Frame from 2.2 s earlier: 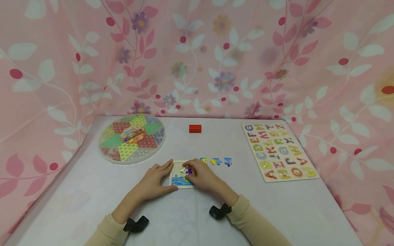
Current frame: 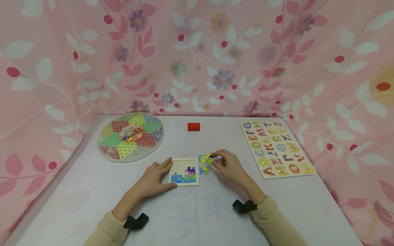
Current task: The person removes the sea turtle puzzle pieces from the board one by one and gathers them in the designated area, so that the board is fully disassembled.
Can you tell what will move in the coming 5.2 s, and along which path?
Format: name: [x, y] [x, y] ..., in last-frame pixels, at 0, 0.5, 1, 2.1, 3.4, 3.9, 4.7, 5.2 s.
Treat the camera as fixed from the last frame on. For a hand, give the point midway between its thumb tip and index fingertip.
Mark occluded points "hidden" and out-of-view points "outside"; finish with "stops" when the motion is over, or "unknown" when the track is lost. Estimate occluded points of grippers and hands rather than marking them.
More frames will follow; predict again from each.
yellow and green jigsaw piece: [211, 161] [216, 169] [215, 170] hidden hidden hidden hidden hidden
right hand: [209, 161] [215, 170] [215, 171] [194, 171] [185, 174] [186, 173] [189, 172] [194, 166]

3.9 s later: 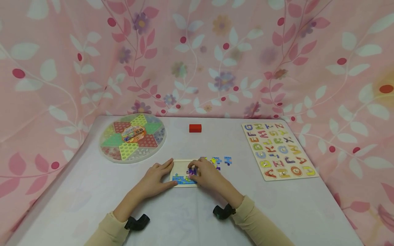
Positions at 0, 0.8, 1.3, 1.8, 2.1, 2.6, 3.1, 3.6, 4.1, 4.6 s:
purple and pink jigsaw piece: [192, 172] [191, 172] [195, 166] [228, 165] [230, 169] stops
right hand: [187, 174] [190, 173] [195, 167] [228, 167] [232, 171] [232, 172] [232, 171] [217, 163] [178, 174] [176, 181]

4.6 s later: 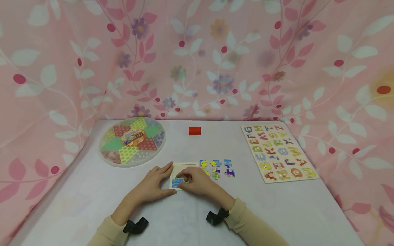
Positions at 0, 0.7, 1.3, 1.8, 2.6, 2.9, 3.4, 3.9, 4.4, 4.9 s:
blue corner jigsaw piece: [175, 183] [176, 183] [175, 183] [176, 182] [176, 181] [184, 173] [205, 179] [205, 187] stops
right hand: [175, 184] [174, 185] [174, 184] [175, 183] [175, 183] [183, 174] [204, 181] [205, 190] stops

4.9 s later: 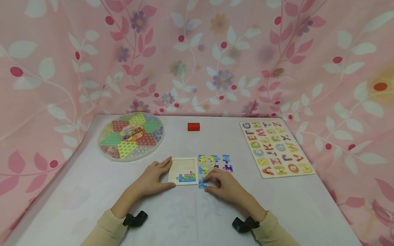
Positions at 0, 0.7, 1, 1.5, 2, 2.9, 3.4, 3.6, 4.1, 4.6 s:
blue and green edge jigsaw piece: [183, 178] [183, 178] [181, 178] [181, 178] [182, 178] [182, 178] [182, 178] [182, 178] [180, 176] [198, 166]
right hand: [203, 188] [181, 178] [176, 180] [175, 182] [175, 183] [175, 183] [178, 181] [178, 181] [177, 178] [195, 169]

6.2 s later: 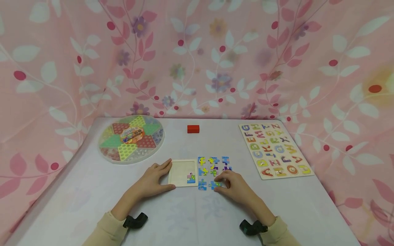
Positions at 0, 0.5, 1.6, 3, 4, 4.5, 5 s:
blue, green and pink corner jigsaw piece: [191, 178] [191, 178] [191, 179] [193, 178] [229, 183] stops
right hand: [213, 187] [213, 182] [184, 184] [187, 180] [225, 184] [227, 182] [228, 181]

